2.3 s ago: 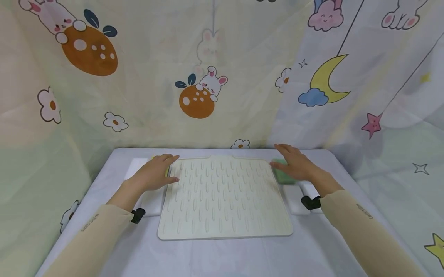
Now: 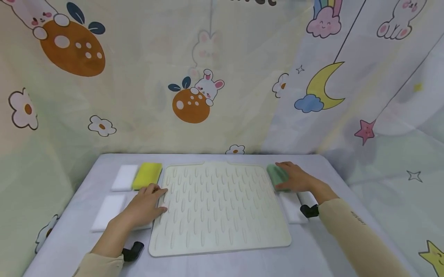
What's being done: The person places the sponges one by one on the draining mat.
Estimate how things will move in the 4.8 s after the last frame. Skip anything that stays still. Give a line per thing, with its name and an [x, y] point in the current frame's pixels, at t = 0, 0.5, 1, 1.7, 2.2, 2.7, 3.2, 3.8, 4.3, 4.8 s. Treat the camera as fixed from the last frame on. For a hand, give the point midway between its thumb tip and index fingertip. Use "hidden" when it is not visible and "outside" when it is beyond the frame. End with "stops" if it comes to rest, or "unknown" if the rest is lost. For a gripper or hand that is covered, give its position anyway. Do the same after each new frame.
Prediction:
green sponge: [279, 178] [279, 177] [277, 177] [277, 177] [278, 175] [272, 175] [264, 176] [256, 175] [253, 176] [252, 176]
right hand: [277, 175] [279, 177] [276, 177] [277, 177] [277, 175] [271, 173] [263, 175] [255, 175] [251, 175] [250, 175]

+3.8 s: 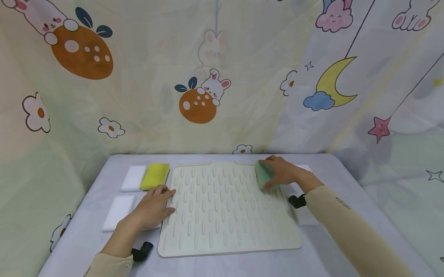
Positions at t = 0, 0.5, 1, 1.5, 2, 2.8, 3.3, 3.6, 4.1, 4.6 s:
right hand: [263, 175] [259, 175] [258, 176] [257, 175] [256, 176] [257, 176] [260, 173] [267, 171] [278, 171] [287, 172]

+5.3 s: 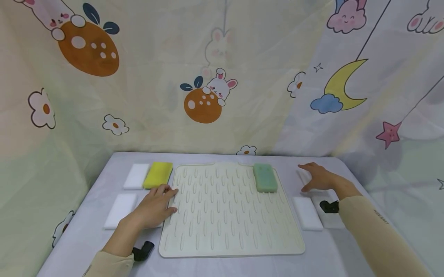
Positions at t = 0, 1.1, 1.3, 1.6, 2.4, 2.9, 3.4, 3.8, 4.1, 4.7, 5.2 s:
white sponge: [307, 178] [308, 179] [307, 179] [307, 178] [308, 179] [307, 179] [304, 181] [301, 180] [299, 181] [295, 186] [291, 190]
right hand: [303, 179] [308, 181] [308, 181] [307, 180] [308, 181] [307, 181] [303, 181] [299, 180] [297, 181] [292, 186] [287, 190]

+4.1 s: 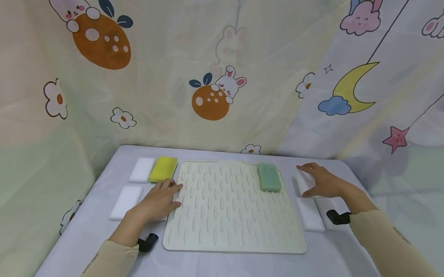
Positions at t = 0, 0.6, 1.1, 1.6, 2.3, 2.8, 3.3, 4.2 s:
white sponge: [305, 182] [301, 187] [297, 191] [293, 196] [283, 208] [278, 211] stops
right hand: [301, 182] [297, 186] [292, 190] [287, 196] [277, 207] [271, 212] stops

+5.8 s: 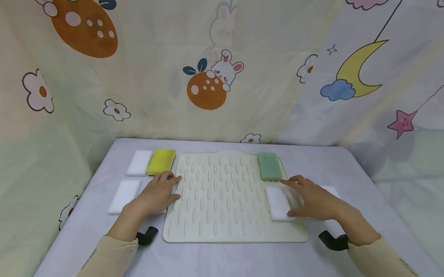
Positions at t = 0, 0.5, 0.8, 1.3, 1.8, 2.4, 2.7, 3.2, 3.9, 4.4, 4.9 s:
white sponge: [311, 202] [311, 202] [311, 202] [311, 202] [311, 202] [308, 202] [308, 201] [309, 201] [305, 194] [299, 192] [289, 188]
right hand: [285, 199] [297, 197] [301, 198] [305, 204] [304, 205] [302, 205] [303, 205] [304, 204] [299, 196] [292, 193] [282, 188]

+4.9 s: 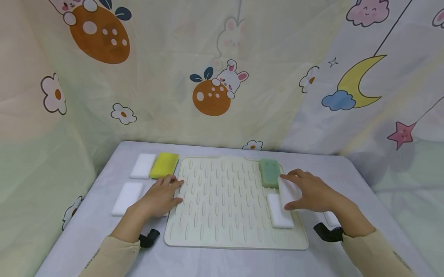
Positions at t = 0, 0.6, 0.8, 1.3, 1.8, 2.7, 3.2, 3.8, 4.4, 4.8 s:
white sponge: [291, 193] [277, 184] [273, 181] [266, 175] [259, 171] [252, 170] [250, 171] stops
right hand: [284, 193] [272, 184] [268, 181] [260, 174] [253, 169] [245, 168] [243, 170] stops

